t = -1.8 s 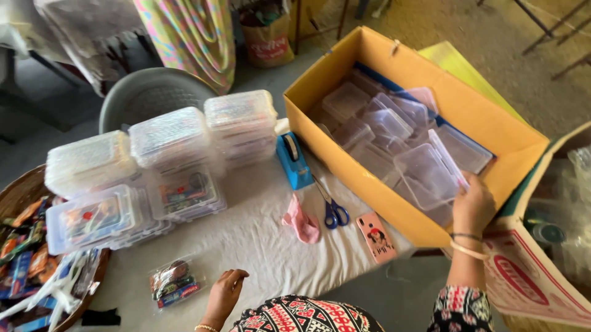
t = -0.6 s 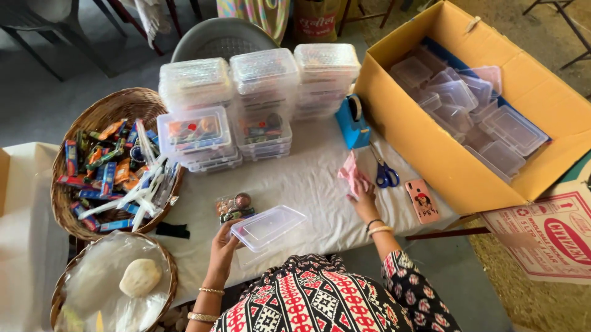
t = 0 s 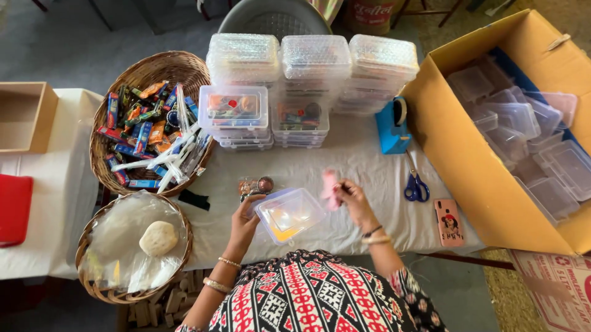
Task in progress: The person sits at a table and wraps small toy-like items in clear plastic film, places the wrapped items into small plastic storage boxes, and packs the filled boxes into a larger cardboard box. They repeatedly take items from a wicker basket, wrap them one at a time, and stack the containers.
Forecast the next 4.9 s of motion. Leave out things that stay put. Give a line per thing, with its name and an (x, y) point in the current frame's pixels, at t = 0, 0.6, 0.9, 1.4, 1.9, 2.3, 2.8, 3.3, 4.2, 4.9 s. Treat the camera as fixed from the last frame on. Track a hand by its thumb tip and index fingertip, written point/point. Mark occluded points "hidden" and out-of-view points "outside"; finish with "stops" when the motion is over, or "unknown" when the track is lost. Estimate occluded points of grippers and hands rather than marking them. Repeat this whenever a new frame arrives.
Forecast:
clear hinged plastic box (first): (290, 215) (289, 215) (293, 221) (288, 202) (293, 200) (292, 196) (291, 198) (245, 221) (243, 224) (281, 184)
pink cloth: (331, 188) (314, 190) (298, 208) (335, 215) (300, 184) (304, 202) (308, 218) (360, 187) stops
clear wrapped packet of toiletries: (255, 188) (255, 188) (255, 188) (255, 188) (255, 188) (255, 188) (255, 188) (255, 188) (278, 179) (308, 188)
left hand: (264, 212)/(265, 197) (283, 207)/(284, 196) (290, 210)/(283, 195) (259, 198)/(265, 195) (274, 200)/(281, 199) (266, 200)/(275, 197) (265, 199)/(271, 196) (216, 227)/(223, 224) (216, 229)/(222, 225) (263, 191)/(251, 183)
right hand: (335, 190)/(332, 187) (292, 214)/(298, 207) (292, 194)/(292, 193) (331, 220)/(332, 207) (294, 192)/(299, 169) (307, 204)/(301, 198) (311, 223)/(307, 221) (328, 191)/(332, 178) (298, 177)/(300, 179) (332, 180)/(333, 181)

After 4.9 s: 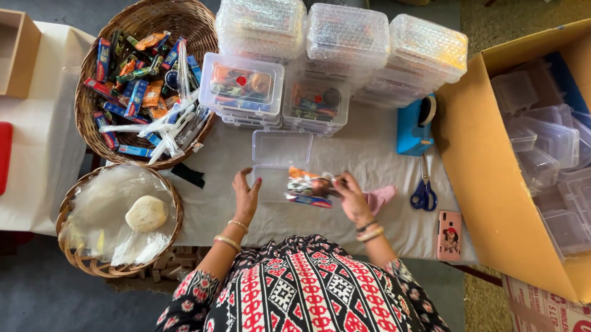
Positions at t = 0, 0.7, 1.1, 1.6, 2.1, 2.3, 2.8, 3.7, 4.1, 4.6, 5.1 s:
clear hinged plastic box (first): (281, 173) (280, 173) (280, 173) (280, 173) (281, 175) (281, 180) (281, 185) (281, 185) (280, 184) (281, 189) (326, 141)
clear wrapped packet of toiletries: (310, 187) (278, 186) (276, 187) (280, 187) (280, 186) (280, 186) (280, 186) (280, 186) (280, 186) (281, 191) (325, 142)
left hand: (260, 179)/(248, 168) (264, 198)/(265, 184) (266, 195)/(268, 180) (268, 201)/(263, 173) (264, 162)/(245, 145) (266, 165)/(254, 146) (269, 216)/(269, 193) (260, 207)/(270, 192) (266, 209)/(270, 192) (267, 205)/(255, 186) (304, 164)/(303, 153)
right hand: (336, 181)/(338, 182) (293, 175)/(297, 168) (286, 191)/(278, 173) (299, 196)/(296, 173) (308, 196)/(303, 186) (310, 193)/(311, 184) (307, 193)/(312, 187) (300, 204)/(302, 187) (300, 203)/(303, 190) (302, 209)/(307, 197) (349, 173)/(354, 165)

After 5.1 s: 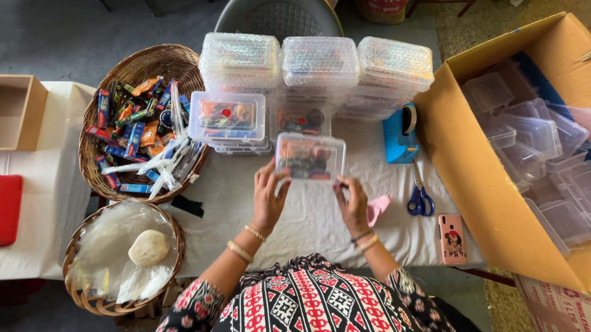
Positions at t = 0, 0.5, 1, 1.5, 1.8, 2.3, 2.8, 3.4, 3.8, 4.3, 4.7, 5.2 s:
clear hinged plastic box (first): (309, 159) (301, 121) stops
pink cloth: (377, 208) (377, 208) (377, 208) (364, 222) (330, 211) (330, 213) (333, 218) stops
clear wrapped packet of toiletries: (307, 160) (300, 121) stops
small blue and red toothpaste carton (first): (134, 139) (134, 139) (134, 139) (134, 139) (134, 139) (134, 139) (134, 139) (132, 141) (130, 143) (159, 202) (136, 155) (143, 147)
left hand: (290, 182)/(287, 173) (291, 156)/(286, 135) (295, 159)/(288, 132) (233, 231)/(232, 221) (156, 241)/(152, 236) (123, 251)/(116, 251) (144, 165)/(139, 159) (149, 147)/(149, 140) (138, 151)/(124, 141) (168, 191)/(171, 184) (139, 157)/(134, 151) (139, 159)/(127, 156)
right hand: (335, 186)/(339, 178) (330, 141)/(331, 133) (328, 140)/(332, 128) (344, 227)/(344, 217) (318, 214)/(319, 206) (319, 231)/(313, 216) (323, 236)/(317, 213) (328, 244)/(319, 217) (330, 240)/(321, 220) (325, 227)/(320, 217) (328, 230)/(323, 218) (327, 235)/(322, 217)

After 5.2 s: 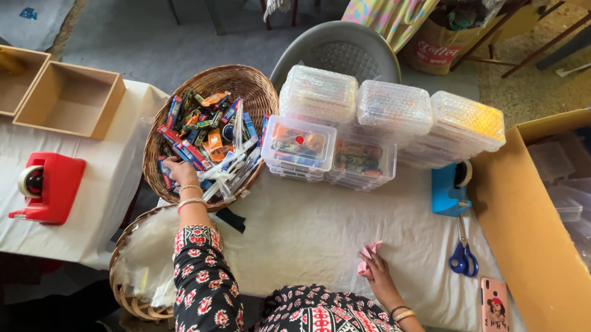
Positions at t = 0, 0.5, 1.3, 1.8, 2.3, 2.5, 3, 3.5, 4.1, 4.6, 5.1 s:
pink cloth: (368, 259) (367, 257) (309, 252) (342, 260) (369, 263) (366, 261) (364, 263) (364, 257) (319, 252) (366, 257) (364, 255)
small blue and red toothpaste carton (second): (181, 156) (177, 144) (314, 219) (329, 226) (297, 208) (290, 206) stops
small orange packet: (214, 140) (214, 140) (214, 140) (214, 140) (214, 140) (214, 140) (221, 151) (228, 163) (313, 248) (303, 218) (296, 215)
left hand: (186, 162)/(175, 157) (190, 151)/(180, 151) (291, 223)/(311, 230) (331, 236)/(329, 234) (287, 213)/(285, 208) (253, 179)/(249, 182) (219, 147)/(206, 128) (218, 167)/(223, 161) (311, 251)/(317, 250) (290, 220)/(283, 215) (223, 137)/(219, 127)
right hand: (361, 273)/(359, 253) (364, 272)/(359, 254) (315, 264)/(305, 243) (344, 266)/(343, 256) (366, 270)/(371, 258) (366, 268)/(368, 254) (363, 269)/(367, 257) (363, 264)/(364, 251) (314, 261)/(315, 239) (363, 262)/(371, 254) (362, 261)/(370, 254)

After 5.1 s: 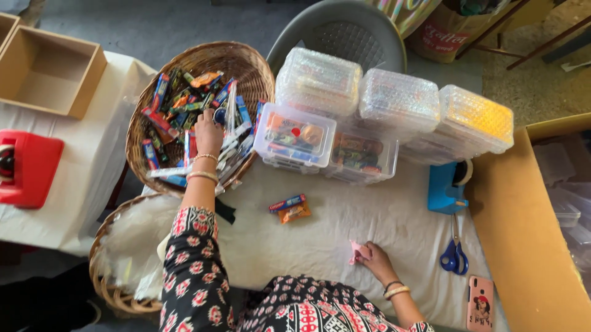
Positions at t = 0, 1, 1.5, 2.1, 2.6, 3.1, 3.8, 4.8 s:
pink cloth: (358, 252) (338, 229) (342, 234) (349, 243) (349, 244) (348, 239) (324, 273) (355, 273)
small round dark blue jar: (220, 115) (281, 213) (327, 217) (321, 201) stops
dark green sachet: hidden (185, 113) (185, 113) (185, 113) (188, 114) (228, 180) (309, 256) (317, 196)
left hand: (217, 123)/(213, 112) (287, 227)/(284, 201) (327, 228)/(333, 210) (230, 153)/(230, 148) (210, 119)/(204, 114) (219, 180)/(215, 170) (305, 249)/(306, 242) (297, 262)/(301, 240)
right hand: (356, 258)/(365, 251) (337, 230)/(332, 222) (339, 236)/(340, 231) (346, 253)/(353, 239) (345, 251)/(355, 241) (345, 247)/(353, 236) (319, 283)/(314, 280) (351, 282)/(364, 266)

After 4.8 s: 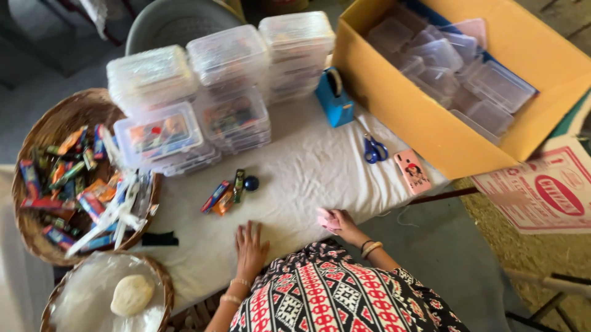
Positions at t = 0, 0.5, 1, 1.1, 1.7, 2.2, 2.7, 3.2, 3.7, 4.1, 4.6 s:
pink cloth: (327, 219) (352, 193) (379, 161) (380, 158) (390, 157) (391, 156) (374, 155) (351, 154) (331, 192) (303, 200) (285, 214)
clear hinged plastic box (second): (474, 127) (474, 127) (474, 127) (474, 127) (474, 127) (478, 138) (446, 99) (360, 177) (313, 206) (286, 224) (268, 232)
right hand: (328, 228)/(330, 209) (352, 201)/(350, 193) (375, 172)/(388, 149) (375, 170)/(389, 148) (385, 167)/(405, 145) (390, 168)/(403, 147) (394, 164)/(394, 152) (353, 158)/(335, 144) (336, 198)/(330, 195) (304, 207)/(300, 201) (286, 216)/(284, 217)

